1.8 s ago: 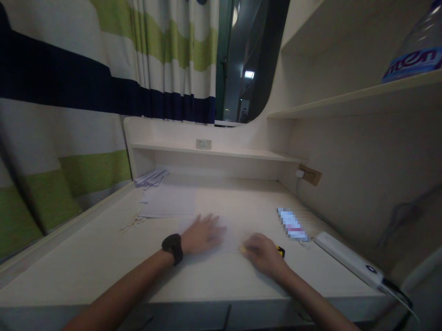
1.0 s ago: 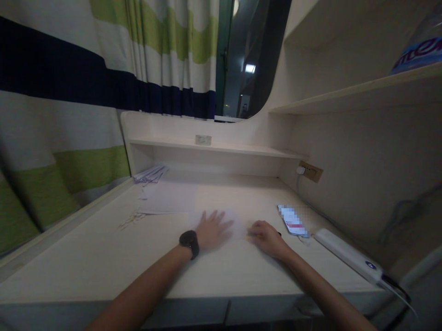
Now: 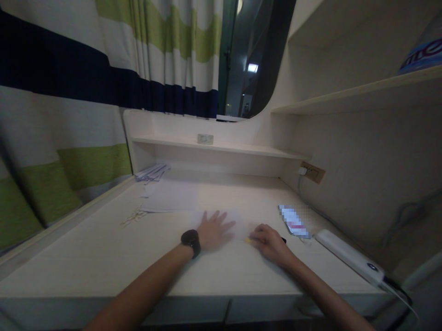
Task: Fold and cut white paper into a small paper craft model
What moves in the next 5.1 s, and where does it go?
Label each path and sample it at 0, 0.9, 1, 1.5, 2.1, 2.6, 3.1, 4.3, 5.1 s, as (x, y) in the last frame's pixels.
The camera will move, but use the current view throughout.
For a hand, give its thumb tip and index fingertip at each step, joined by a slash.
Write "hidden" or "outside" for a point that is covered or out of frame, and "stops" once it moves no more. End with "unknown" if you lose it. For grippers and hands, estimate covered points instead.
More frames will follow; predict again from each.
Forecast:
yellow and black utility knife: (261, 241) (255, 243) (255, 243) (255, 241) (252, 244) (243, 243) (239, 243) (232, 245) (227, 249)
right hand: (250, 241)/(248, 240) (244, 243)/(241, 243) (245, 245)/(242, 244) (244, 241)/(240, 238) (242, 246)/(238, 243) (233, 245)/(229, 241) (231, 245)/(227, 241) (224, 247)/(220, 244) (220, 251)/(217, 250)

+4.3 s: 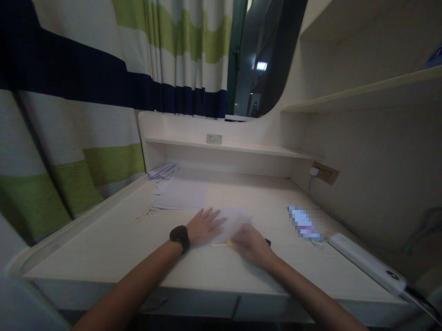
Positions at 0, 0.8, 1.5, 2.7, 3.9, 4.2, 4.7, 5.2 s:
yellow and black utility knife: (241, 243) (237, 247) (239, 256) (271, 214) (272, 210) stops
right hand: (233, 245)/(229, 242) (229, 248)/(226, 247) (236, 260)/(232, 256) (267, 211)/(272, 214) (244, 218)/(244, 214) (241, 215)/(242, 213) (235, 212)/(237, 209) (238, 213)/(238, 211)

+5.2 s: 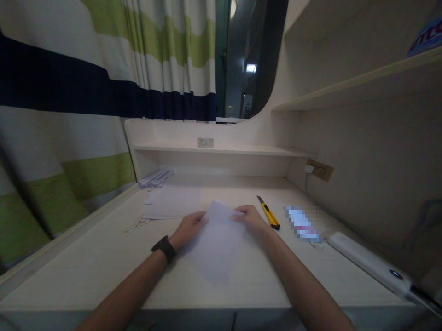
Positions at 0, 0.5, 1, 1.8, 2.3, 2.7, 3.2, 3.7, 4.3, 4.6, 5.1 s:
white paper sheet: (215, 241) (212, 225) (228, 217) (227, 216) (223, 218) (229, 226) (234, 226) (236, 220) (236, 225) stops
white paper sheet: hidden (201, 218) (180, 208) (175, 208) stops
left hand: (207, 219)/(210, 217) (201, 210)/(201, 215) (172, 200)/(172, 202) (195, 199)/(195, 204) (211, 210)/(209, 213) (205, 209)/(204, 211) (206, 208)/(206, 209) (209, 204)/(209, 206) (211, 208)/(211, 211) stops
right hand: (232, 219)/(232, 216) (231, 213)/(234, 216) (241, 204)/(242, 210) (241, 203)/(240, 209) (234, 211)/(233, 211) (239, 216)/(237, 216) (243, 216)/(240, 215) (244, 212)/(242, 214) (245, 221)/(240, 216) (245, 220)/(238, 210) (247, 221)/(239, 211)

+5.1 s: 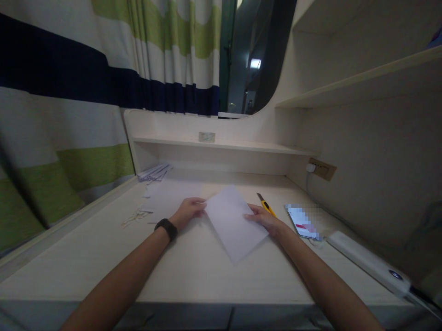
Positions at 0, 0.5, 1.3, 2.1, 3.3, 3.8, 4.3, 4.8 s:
white paper sheet: (235, 221) (232, 217) (219, 214) (229, 221) (221, 210) (221, 201) (226, 198) (232, 192)
left hand: (208, 206)/(209, 205) (207, 199)/(205, 198) (213, 203)/(212, 201) (222, 210)/(223, 206) (214, 200)/(214, 195) (210, 197)/(210, 191) (215, 196)/(214, 191) (228, 182)/(229, 175)
right hand: (247, 218)/(239, 207) (246, 215)/(239, 207) (237, 213)/(234, 200) (235, 201)/(237, 197) (226, 185)/(228, 182) (224, 172)/(224, 174) (223, 174)/(223, 176) (231, 168)/(231, 170)

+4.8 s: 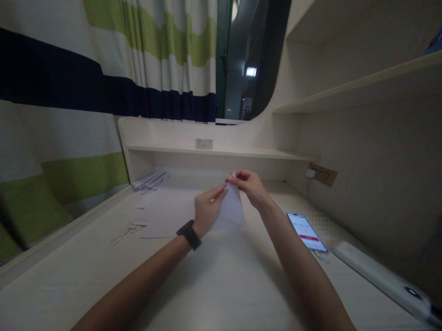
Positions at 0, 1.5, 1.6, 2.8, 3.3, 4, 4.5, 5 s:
white paper sheet: (231, 203) (226, 209) (225, 209) (225, 221) (225, 220) (222, 217) (220, 216) (229, 234)
left hand: (226, 192)/(227, 185) (222, 196)/(225, 190) (222, 196)/(225, 190) (222, 197)/(224, 191) (220, 197)/(220, 191) (217, 195)/(216, 191) (214, 195)/(214, 192) (222, 196)/(223, 197)
right hand: (229, 178)/(229, 179) (230, 175)/(231, 178) (230, 175)/(231, 178) (229, 178)/(232, 181) (223, 183)/(227, 189) (220, 189)/(224, 195) (221, 194)/(223, 199) (231, 201)/(232, 205)

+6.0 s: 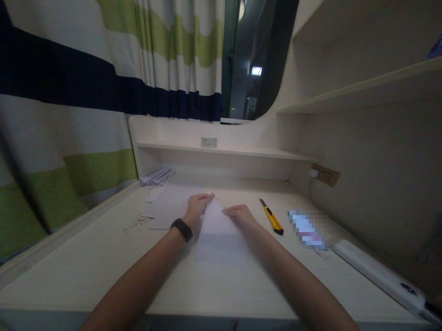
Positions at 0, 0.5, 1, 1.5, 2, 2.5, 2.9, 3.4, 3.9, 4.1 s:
white paper sheet: (219, 235) (217, 237) (214, 237) (206, 232) (200, 230) (204, 224) (223, 235) (238, 247) (236, 253) (235, 251)
left hand: (217, 196)/(214, 202) (215, 196)/(212, 201) (213, 195)/(211, 200) (206, 193)/(204, 196) (200, 192)/(199, 196) (199, 190)/(197, 194) (214, 196)/(213, 201) (215, 218)/(214, 219) (225, 236)/(223, 240) (226, 233)/(221, 240)
right hand: (224, 213)/(223, 215) (222, 214)/(223, 217) (222, 218)/(225, 220) (224, 223)/(224, 224) (226, 231)/(223, 232) (239, 227)/(235, 228) (227, 216)/(231, 221) (235, 230)/(236, 231) (233, 236)/(229, 236) (234, 233)/(230, 233)

